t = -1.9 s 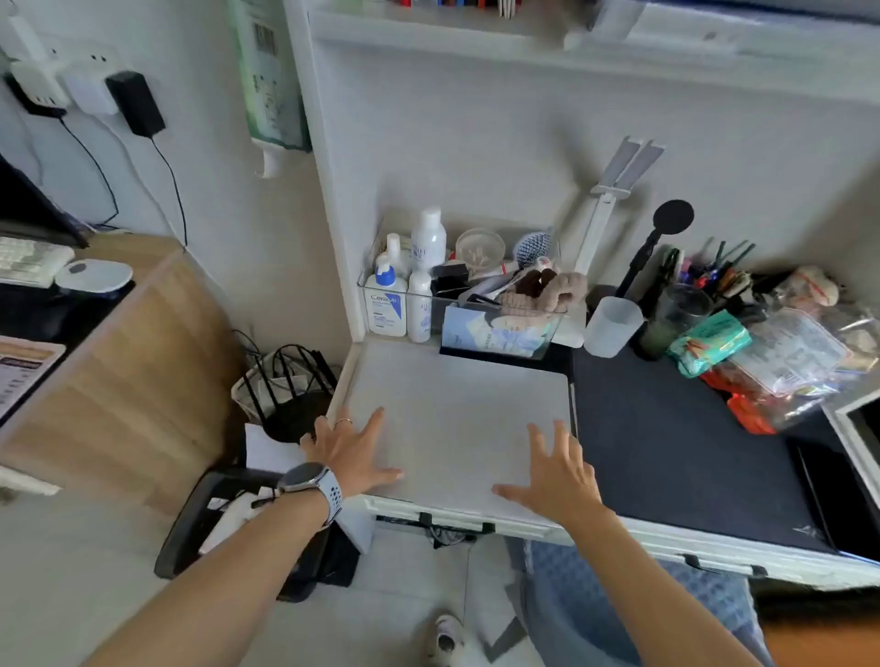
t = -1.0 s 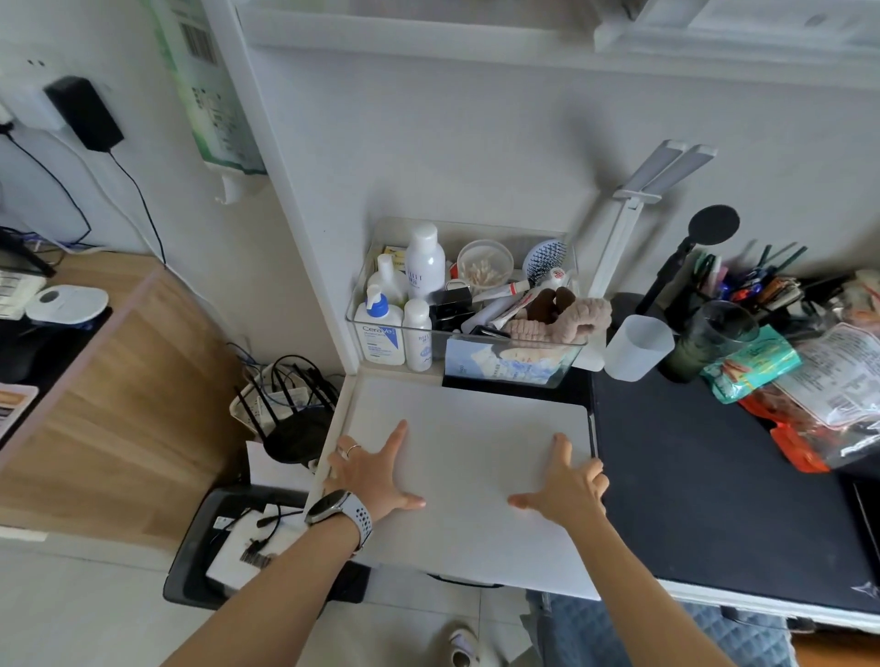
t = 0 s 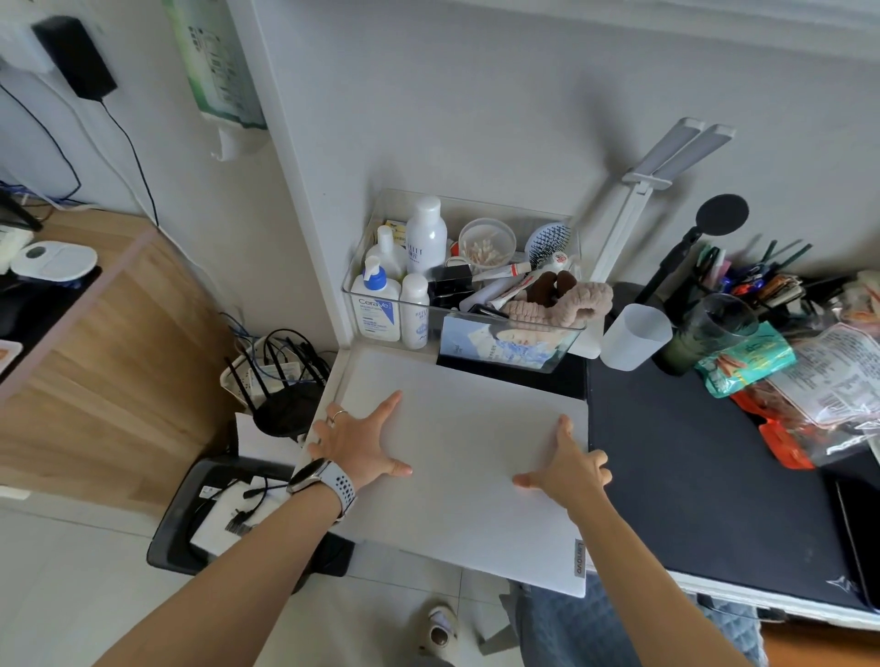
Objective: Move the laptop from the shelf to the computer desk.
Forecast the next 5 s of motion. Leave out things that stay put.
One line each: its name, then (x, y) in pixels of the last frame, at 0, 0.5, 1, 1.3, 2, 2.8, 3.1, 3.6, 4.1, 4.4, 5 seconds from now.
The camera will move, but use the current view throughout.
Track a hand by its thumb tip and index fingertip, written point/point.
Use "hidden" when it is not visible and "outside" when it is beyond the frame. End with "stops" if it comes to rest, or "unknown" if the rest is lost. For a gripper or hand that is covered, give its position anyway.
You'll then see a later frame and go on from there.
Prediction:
silver laptop: (457, 465) (432, 459) (226, 533) outside outside outside outside outside outside outside outside
left hand: (413, 470)/(394, 388) (373, 484)/(339, 394) outside outside outside outside outside outside outside outside outside
right hand: (515, 476)/(566, 413) (487, 468)/(537, 389) (230, 557)/(284, 425) outside outside outside outside outside outside outside outside

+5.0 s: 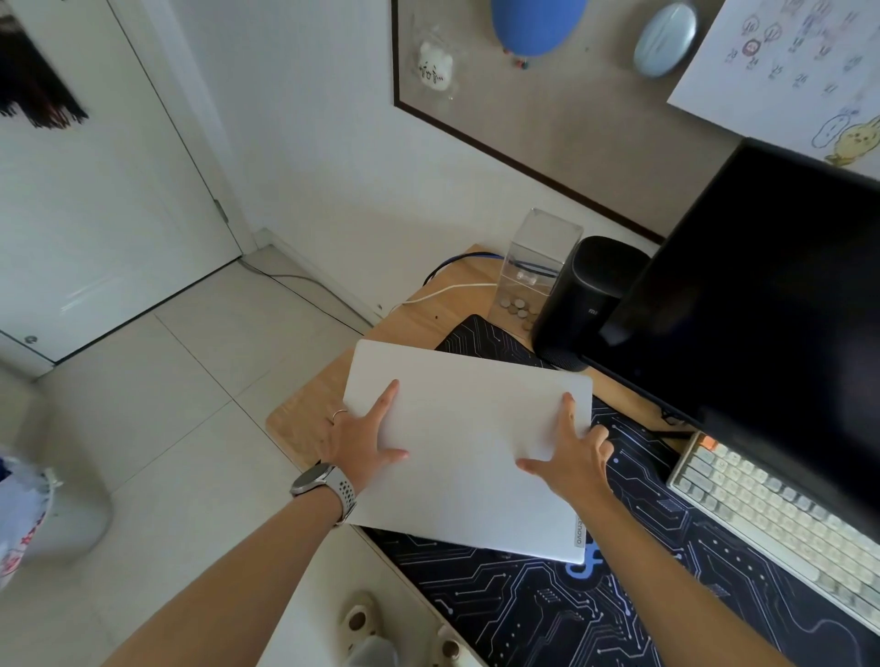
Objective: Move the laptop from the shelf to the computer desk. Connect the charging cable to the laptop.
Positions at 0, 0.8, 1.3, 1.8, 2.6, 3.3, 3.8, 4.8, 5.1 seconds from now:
silver laptop: (467, 448) (466, 449) (465, 453) (393, 308) stops
white charging cable: (451, 287) (451, 287) (451, 287) (451, 287) (451, 287) (443, 333) (441, 308) (410, 260) (402, 273)
left hand: (413, 449)/(390, 376) (410, 447)/(389, 379) (386, 408)/(388, 373) (299, 333)/(305, 338) (297, 287)/(302, 292) (317, 276)/(323, 281) (339, 279)/(349, 276) (355, 209)/(355, 219) (350, 241)/(350, 250)
right hand: (519, 459)/(571, 395) (519, 459)/(573, 397) (502, 423)/(541, 369) (414, 345)/(422, 359) (374, 299)/(379, 308) (378, 305)/(379, 313) (380, 274)/(373, 277) (350, 219)/(355, 221) (345, 262)/(346, 264)

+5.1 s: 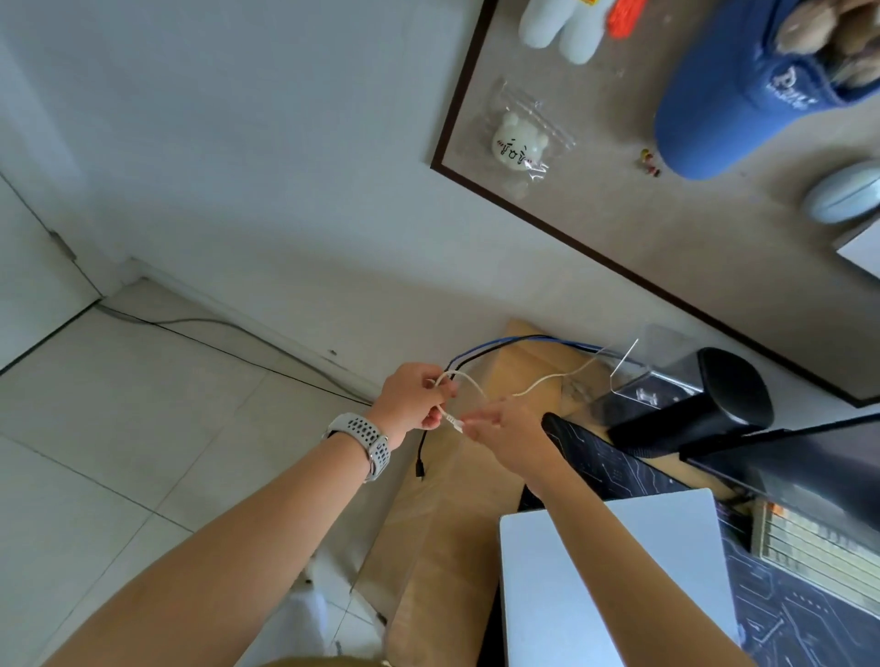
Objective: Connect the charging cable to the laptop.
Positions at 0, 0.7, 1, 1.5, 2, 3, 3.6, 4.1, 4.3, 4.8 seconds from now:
white charging cable: (481, 391) (494, 458) (501, 457) (496, 464) (502, 465) (499, 449) stops
black HDMI cable: (484, 352) (484, 352) (484, 352) (484, 352) (484, 352) (484, 352) (484, 352) (464, 361) (453, 353) (480, 356)
left hand: (454, 388)/(450, 395) (475, 525)/(472, 528) (476, 523)/(456, 494) (473, 542)/(472, 542) (479, 540)/(481, 543) (430, 498)/(432, 491) (375, 410)/(383, 411) (379, 377)/(388, 380) (394, 363)/(402, 366) (449, 370)/(439, 384)
right hand: (462, 423)/(453, 418) (473, 529)/(474, 533) (477, 523)/(467, 529) (491, 531)/(490, 520) (496, 524)/(496, 510) (506, 478)/(503, 465) (453, 371)/(455, 372) (459, 348)/(454, 341) (469, 347)/(461, 335) (508, 335)/(519, 327)

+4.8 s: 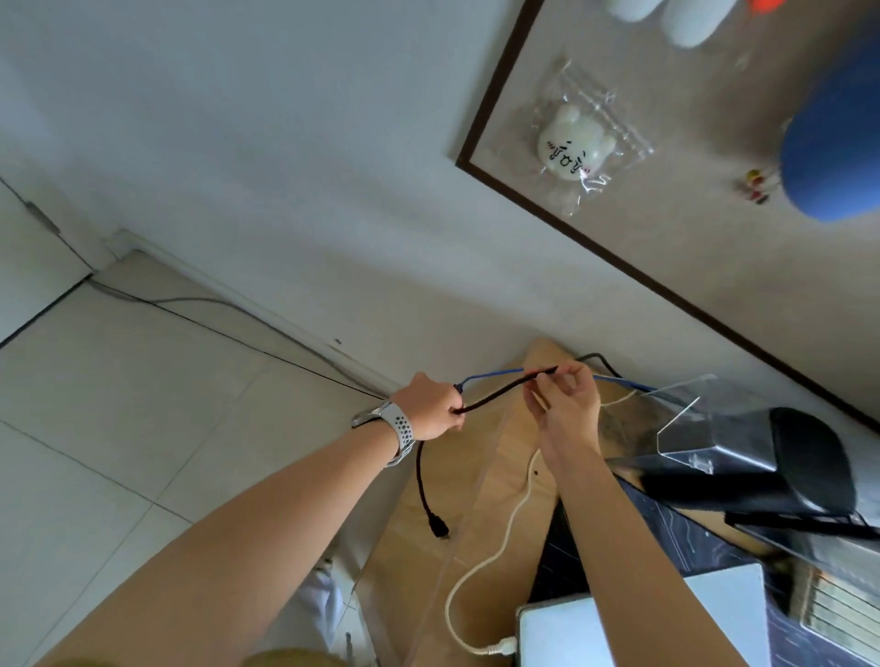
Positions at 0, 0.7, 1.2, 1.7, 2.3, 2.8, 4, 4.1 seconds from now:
silver laptop: (646, 633) (646, 633) (646, 633) (646, 633) (646, 633) (643, 650) (636, 666) (634, 665)
black HDMI cable: (502, 391) (495, 403) (461, 423) (459, 479) (450, 541) (440, 507) (433, 517) (434, 526)
left hand: (465, 412)/(454, 426) (477, 411)/(452, 423) (423, 451)/(435, 494) (430, 523)/(427, 533) outside outside (491, 662)/outside (488, 666)/outside
right hand: (540, 381)/(555, 377) (518, 400)/(499, 409) (469, 584)/(458, 565) (515, 659)/(496, 641) outside (541, 659)/(539, 592) (534, 645)/(524, 584) (535, 645)/(525, 584)

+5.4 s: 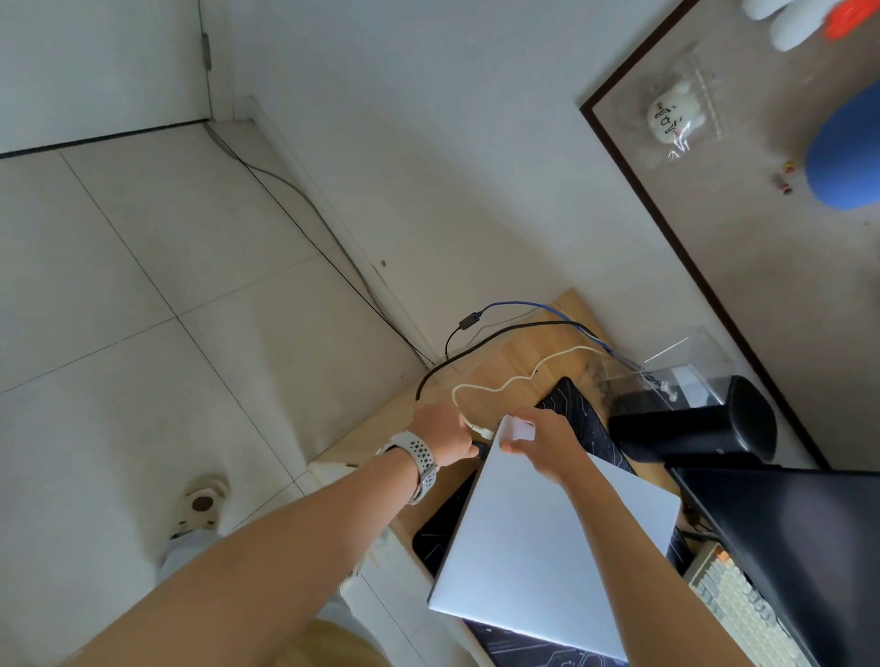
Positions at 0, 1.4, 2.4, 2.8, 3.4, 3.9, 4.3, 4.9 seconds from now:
blue cable with gray adapter: (480, 314) (483, 310) (466, 287) (467, 273) (468, 292) (453, 349) (453, 362) (450, 364)
left hand: (476, 447)/(458, 448) (469, 262)/(466, 263) (463, 253)/(458, 254) (458, 248)/(451, 256) (440, 298)/(446, 296) (453, 423)/(440, 435) (452, 443)/(436, 456) (450, 454)/(446, 466)
right hand: (503, 445)/(508, 413) (538, 296)/(533, 294) (555, 271)/(543, 259) (538, 267)/(541, 259) (445, 372)/(439, 381) (456, 427)/(444, 429) (506, 448)/(519, 412) (501, 447)/(509, 412)

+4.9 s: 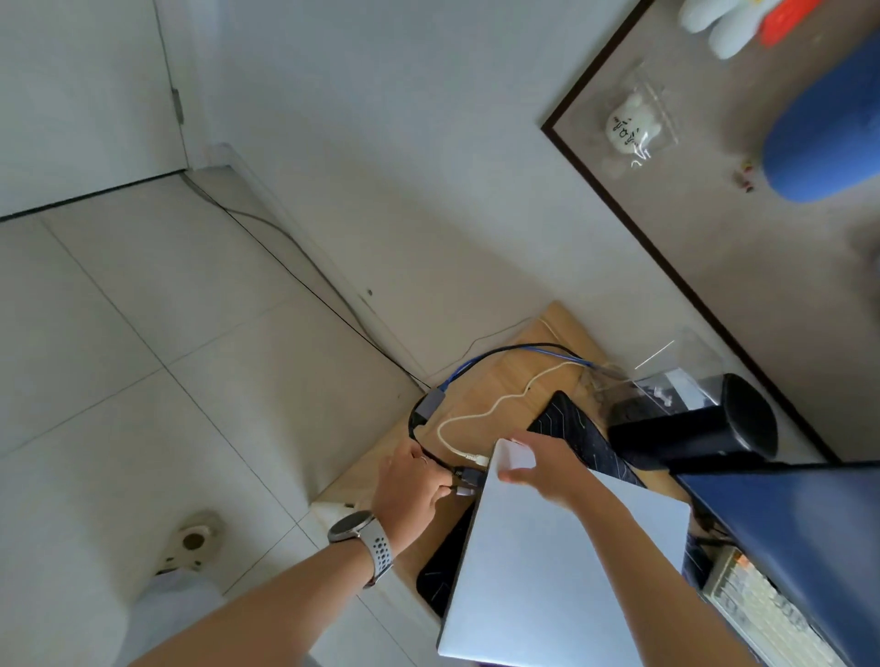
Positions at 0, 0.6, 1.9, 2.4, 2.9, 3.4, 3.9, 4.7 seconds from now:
silver laptop: (564, 567) (559, 553) (563, 557) (564, 559) (563, 558) (562, 563) (561, 547) (521, 451)
left hand: (447, 486)/(444, 498) (447, 484)/(444, 500) (441, 473)/(437, 501) (443, 475)/(439, 502) (443, 474)/(441, 503) (432, 490)/(436, 511) (415, 385)/(417, 370) (412, 252)/(408, 247)
right hand: (498, 473)/(503, 435) (500, 471)/(500, 430) (498, 476)/(497, 446) (499, 474)/(495, 445) (499, 472)/(495, 442) (497, 473)/(494, 448) (499, 458)/(498, 437) (495, 317)/(497, 319)

